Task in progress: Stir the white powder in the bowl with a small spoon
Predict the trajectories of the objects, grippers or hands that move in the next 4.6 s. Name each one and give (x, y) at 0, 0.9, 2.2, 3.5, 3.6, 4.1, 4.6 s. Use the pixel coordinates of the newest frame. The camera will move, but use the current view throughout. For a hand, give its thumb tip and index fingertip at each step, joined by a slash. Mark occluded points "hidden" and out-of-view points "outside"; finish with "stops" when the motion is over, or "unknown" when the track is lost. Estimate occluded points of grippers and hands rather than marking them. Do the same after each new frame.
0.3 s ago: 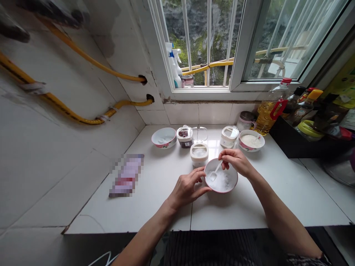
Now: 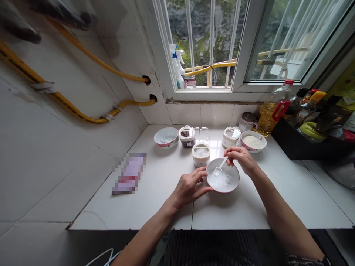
small white plastic spoon: (221, 166) (213, 147) (215, 173) (219, 170) (219, 170) (221, 166) (212, 149)
right hand: (226, 154)/(225, 156) (223, 146)/(219, 146) (219, 166)/(216, 171) (225, 163)/(222, 167) (224, 163)/(221, 167) (228, 156)/(227, 158) (220, 149)/(218, 149)

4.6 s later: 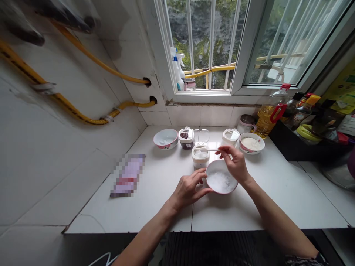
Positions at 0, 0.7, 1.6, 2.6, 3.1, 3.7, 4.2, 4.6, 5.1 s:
small white plastic spoon: (211, 151) (224, 170) (223, 172) (220, 160) (217, 170) (215, 172) (220, 169) (215, 152) (217, 151)
right hand: (219, 150)/(217, 150) (230, 163)/(227, 165) (228, 161)/(226, 164) (229, 153)/(226, 155) (224, 164)/(221, 167) (222, 167)/(219, 169) (228, 159)/(225, 161) (224, 149)/(223, 150) (228, 150)/(225, 151)

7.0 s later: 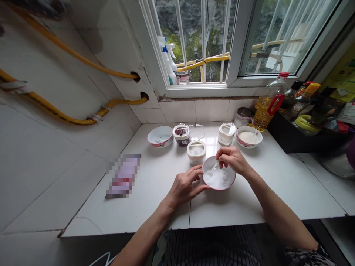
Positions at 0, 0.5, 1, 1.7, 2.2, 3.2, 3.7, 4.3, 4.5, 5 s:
small white plastic spoon: (214, 168) (216, 163) (205, 147) (212, 166) (212, 168) (212, 150) (206, 146) (220, 170) (221, 168) (217, 169)
right hand: (220, 159)/(217, 161) (225, 153)/(222, 155) (213, 147)/(211, 147) (219, 159)/(214, 162) (218, 162)/(215, 165) (221, 145)/(221, 146) (219, 147)/(215, 149) (224, 162)/(222, 166) (226, 158)/(223, 161) (223, 161)/(219, 164)

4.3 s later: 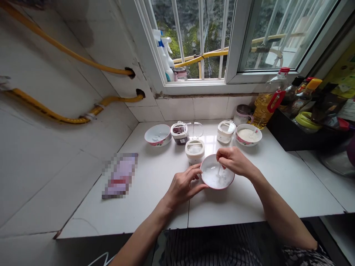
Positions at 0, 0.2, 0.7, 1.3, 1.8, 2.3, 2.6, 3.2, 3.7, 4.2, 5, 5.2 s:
small white plastic spoon: (219, 169) (221, 167) (217, 168) (218, 164) (217, 165) (218, 164) (217, 160) (204, 148) (216, 159) (215, 163) stops
right hand: (223, 161)/(222, 165) (226, 157)/(223, 160) (222, 160)/(219, 163) (224, 154)/(221, 156) (223, 156)/(220, 158) (224, 154)/(222, 155) (226, 150)/(223, 151) (214, 150)/(208, 153) (224, 151)/(220, 154) stops

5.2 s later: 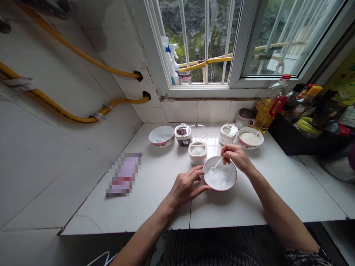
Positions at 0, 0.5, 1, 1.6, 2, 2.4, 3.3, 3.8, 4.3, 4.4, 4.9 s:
small white plastic spoon: (217, 164) (217, 165) (216, 167) (216, 160) (208, 148) (217, 157) (215, 167) (217, 166) (214, 152) (211, 150) (202, 153)
right hand: (225, 155)/(222, 157) (223, 157)/(221, 158) (221, 162)/(218, 164) (225, 151)/(224, 151) (218, 148)/(215, 149) (227, 150)/(224, 152) (220, 161)/(217, 164) (226, 155)/(223, 156) (225, 148)/(223, 148) (223, 145)/(222, 145) (212, 151)/(204, 154)

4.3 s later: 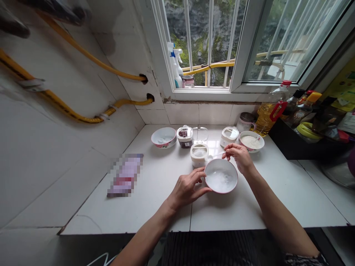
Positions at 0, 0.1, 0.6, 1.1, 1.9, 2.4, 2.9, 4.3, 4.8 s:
small white plastic spoon: (216, 154) (213, 152) (204, 155) (203, 153) (210, 148) (228, 170) (222, 171) (220, 169) (219, 166)
right hand: (226, 150)/(225, 150) (225, 148)/(224, 147) (214, 153)/(206, 157) (213, 152)/(205, 155) (221, 147)/(219, 147) (229, 161)/(229, 166) (226, 162)/(224, 168) (226, 158)/(224, 161) (226, 154)/(225, 157)

